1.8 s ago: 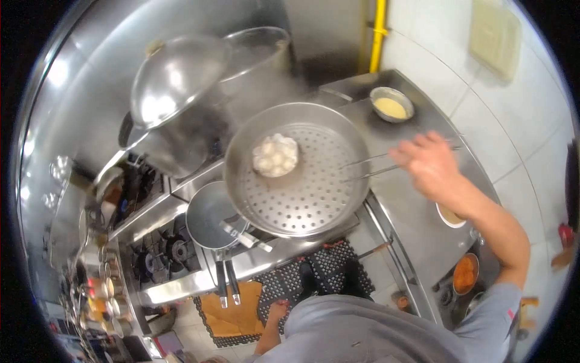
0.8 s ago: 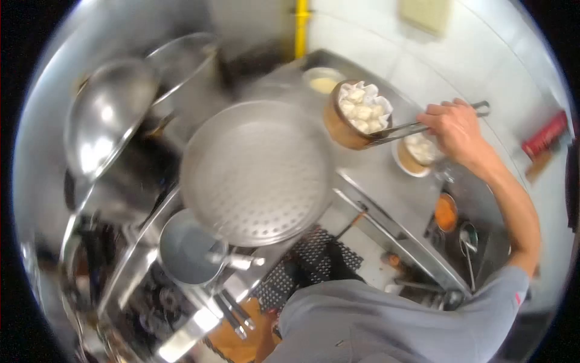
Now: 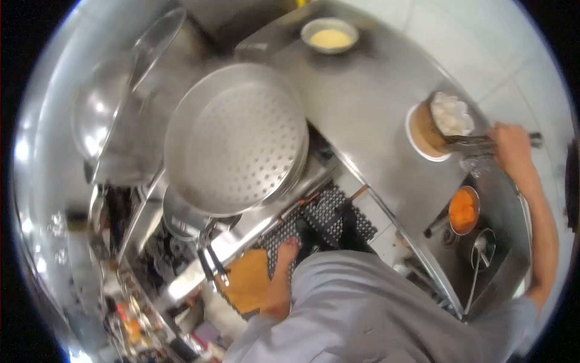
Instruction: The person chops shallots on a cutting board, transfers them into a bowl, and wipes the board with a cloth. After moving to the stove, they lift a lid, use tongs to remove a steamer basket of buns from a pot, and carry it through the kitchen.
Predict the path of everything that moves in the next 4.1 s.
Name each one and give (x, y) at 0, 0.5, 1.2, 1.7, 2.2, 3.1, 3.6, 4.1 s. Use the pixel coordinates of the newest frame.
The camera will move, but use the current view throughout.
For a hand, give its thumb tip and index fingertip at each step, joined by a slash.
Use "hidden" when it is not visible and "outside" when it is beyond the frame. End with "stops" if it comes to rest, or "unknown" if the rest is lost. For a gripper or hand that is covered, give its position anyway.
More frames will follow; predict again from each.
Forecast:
metal tongs: (485, 142) (458, 237) (384, 230) hidden hidden hidden hidden hidden
domed steel lid: (101, 107) (101, 107) (101, 107) (101, 107) (101, 107) (121, 99) (181, 133) (224, 132)
left hand: (296, 237)/(295, 237) (293, 223)/(276, 215) (306, 221)/(288, 209) (312, 226)/(301, 215) (59, 148)/(62, 140) (81, 73)/(75, 82) (108, 69)/(87, 77) (193, 84)/(164, 85)
right hand: (498, 146)/(491, 132) (463, 259)/(463, 237) (393, 219)/(381, 224) (397, 241)/(389, 242) (364, 241)/(364, 240) (422, 180)/(418, 175) (428, 152)/(426, 148) (429, 157)/(426, 152)

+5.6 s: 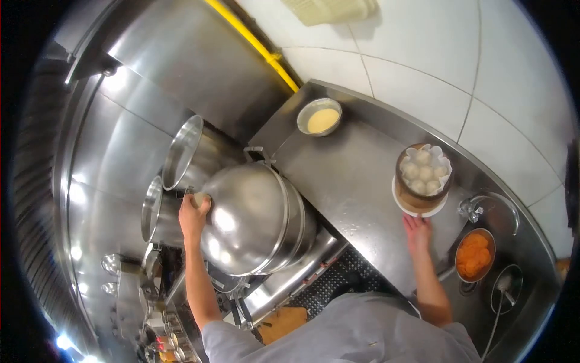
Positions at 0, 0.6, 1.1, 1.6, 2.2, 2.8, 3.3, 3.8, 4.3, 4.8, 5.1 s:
bamboo steamer basket of buns: (423, 173) (423, 173) (423, 173) (423, 173) (423, 173) (422, 176) (419, 196) (434, 324) outside outside hidden
bamboo steamer basket of buns: (418, 200) (418, 200) (418, 200) (418, 200) (418, 200) (413, 203) (423, 243) (430, 288) outside outside outside
white plate: (418, 203) (418, 203) (418, 203) (418, 203) (418, 203) (412, 206) (412, 220) (431, 281) outside outside outside
left hand: (206, 196)/(194, 196) (367, 246)/(370, 235) (493, 246)/(497, 243) (498, 245)/(487, 258) (386, 186)/(390, 186) (394, 154)/(408, 162) (395, 161)/(405, 175) (461, 216)/(466, 219) (472, 270)/(476, 256) outside outside
right hand: (419, 211)/(419, 205) (485, 215)/(479, 212) (512, 240)/(508, 240) (493, 249)/(493, 246) (485, 216)/(470, 225) (450, 198)/(445, 198) (436, 226)/(443, 220) (427, 339)/(440, 337) outside outside unknown

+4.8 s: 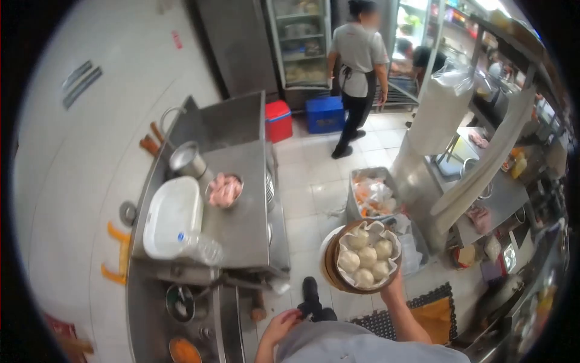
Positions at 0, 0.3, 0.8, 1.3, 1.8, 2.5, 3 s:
bamboo steamer basket of buns: (367, 257) (375, 208) (352, 144) (346, 105) (369, 95) (409, 88) (442, 91)
bamboo steamer basket of buns: (334, 263) (347, 220) (328, 154) hidden hidden hidden hidden
white plate: (330, 257) (343, 219) (327, 153) (330, 114) (361, 99) (405, 93) (438, 97)
left hand: (294, 313)/(297, 309) (291, 239)/(293, 236) (316, 145)/(321, 151) (303, 107)/(308, 117) (354, 83)/(358, 92) (401, 77)/(401, 84) (437, 83)/(437, 88)
right hand: (378, 264)/(383, 250) (386, 217)/(390, 209) (361, 148)/(366, 145) (353, 108)/(358, 108) (380, 105)/(384, 105) (416, 98)/(418, 100) (447, 99)/(449, 101)

